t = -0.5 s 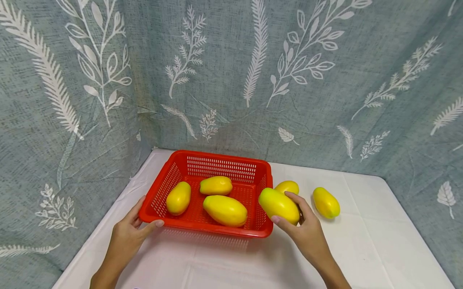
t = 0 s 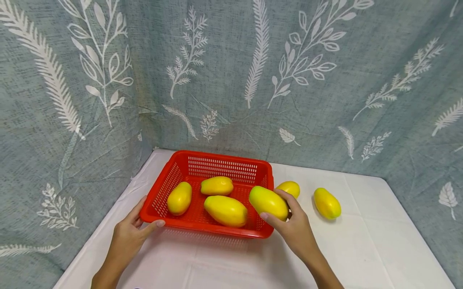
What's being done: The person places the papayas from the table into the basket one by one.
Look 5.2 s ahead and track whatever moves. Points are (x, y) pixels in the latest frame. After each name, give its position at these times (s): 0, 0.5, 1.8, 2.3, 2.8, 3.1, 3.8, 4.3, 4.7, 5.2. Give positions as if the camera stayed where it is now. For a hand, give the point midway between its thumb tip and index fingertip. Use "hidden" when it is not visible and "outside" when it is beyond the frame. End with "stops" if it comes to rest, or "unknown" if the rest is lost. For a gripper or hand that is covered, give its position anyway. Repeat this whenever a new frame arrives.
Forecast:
yellow papaya: (268, 204) (251, 196) stops
right hand: (257, 199) (257, 194) (286, 198) (304, 202) (317, 205) (318, 205) (321, 203) (319, 201) (318, 201) (316, 200)

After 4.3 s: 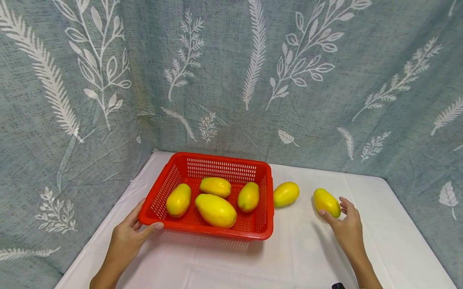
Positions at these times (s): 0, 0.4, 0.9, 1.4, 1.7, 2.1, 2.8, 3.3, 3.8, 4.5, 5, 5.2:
yellow papaya: (327, 203) (327, 203) (325, 202) (326, 204) (327, 204) (328, 200) (325, 194) (316, 193) (300, 195) (271, 199) (246, 218) (246, 218)
right hand: (319, 203) (317, 202) (315, 201) (317, 203) (317, 203) (319, 198) (316, 191) (306, 190) (291, 191) (263, 196) (257, 197) (258, 197)

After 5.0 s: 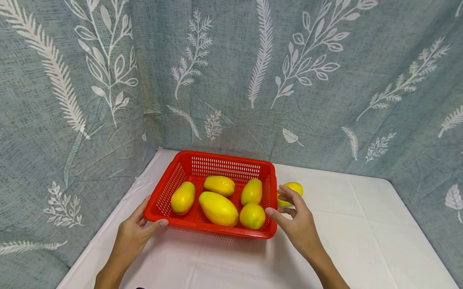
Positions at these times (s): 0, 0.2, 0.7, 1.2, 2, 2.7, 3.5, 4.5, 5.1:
right hand: (262, 195) (263, 196) (268, 196) (278, 196) (295, 198) (291, 194) (286, 192) (277, 186) (274, 188)

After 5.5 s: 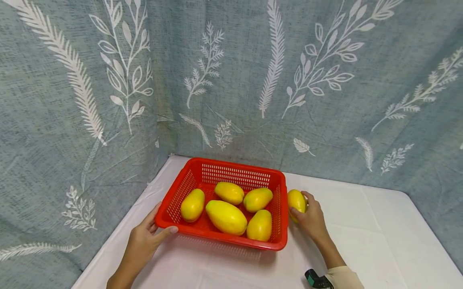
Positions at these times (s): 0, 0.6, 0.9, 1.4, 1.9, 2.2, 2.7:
yellow papaya: (297, 204) (302, 203) (304, 200) (302, 196) (287, 198) (279, 198) (250, 207)
right hand: (286, 198) (292, 196) (293, 192) (291, 187) (277, 189) (267, 190) (258, 189)

